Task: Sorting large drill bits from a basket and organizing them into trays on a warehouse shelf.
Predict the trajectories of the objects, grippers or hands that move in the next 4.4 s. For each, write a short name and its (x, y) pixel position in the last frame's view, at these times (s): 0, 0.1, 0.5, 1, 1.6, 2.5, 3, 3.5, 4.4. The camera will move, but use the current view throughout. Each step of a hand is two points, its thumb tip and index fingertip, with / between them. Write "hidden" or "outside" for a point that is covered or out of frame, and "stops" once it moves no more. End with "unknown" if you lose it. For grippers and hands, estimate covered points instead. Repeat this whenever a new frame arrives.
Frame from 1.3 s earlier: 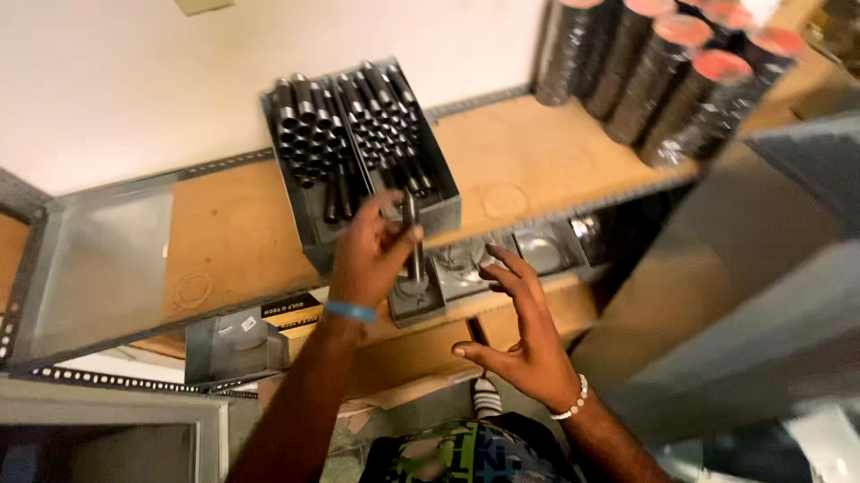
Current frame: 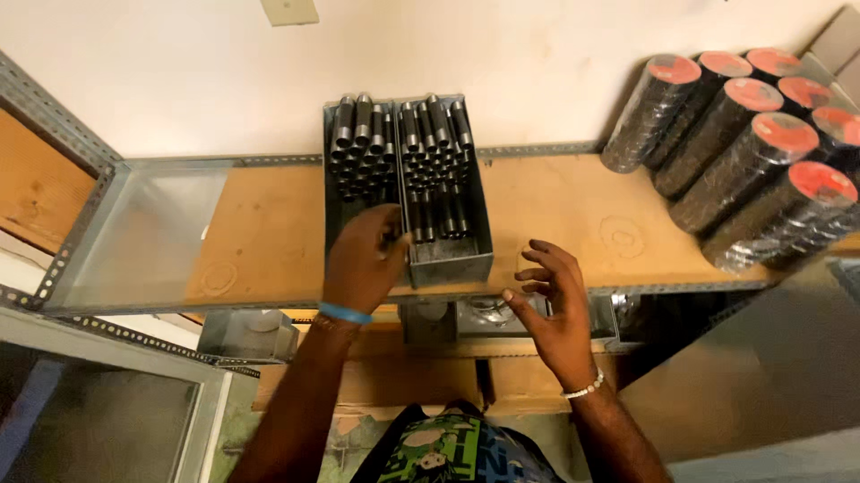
black threaded metal pipe piece: (387, 231) (384, 228) (370, 216) stops
left hand: (403, 234)/(395, 209) (379, 252)/(369, 226) (309, 304)/(282, 275) (287, 320)/(249, 284) (300, 326)/(254, 289) (258, 321)/(208, 289) (371, 400)/(384, 312) (440, 448)/(450, 336) (399, 275)/(382, 228)
right hand: (505, 292)/(528, 254) (505, 298)/(527, 263) (499, 369)/(531, 338) (517, 391)/(572, 355) (543, 380)/(574, 346) (617, 360)/(639, 322) (483, 366)/(498, 307) (523, 426)/(520, 344) (599, 420)/(591, 366)

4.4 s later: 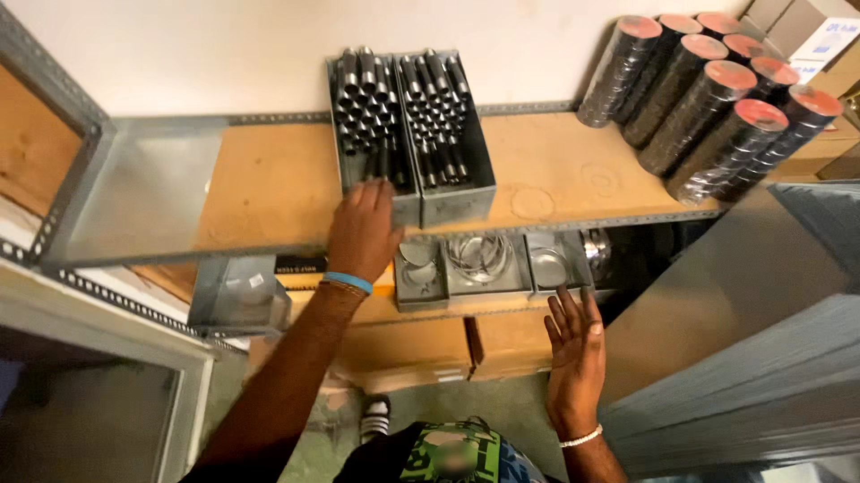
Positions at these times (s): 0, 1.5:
gray metal tray of thick black pipes: (374, 140) (334, 180)
left hand: (405, 228)/(388, 182) (347, 239)/(307, 229)
right hand: (597, 326)/(585, 290) (406, 193)/(371, 196)

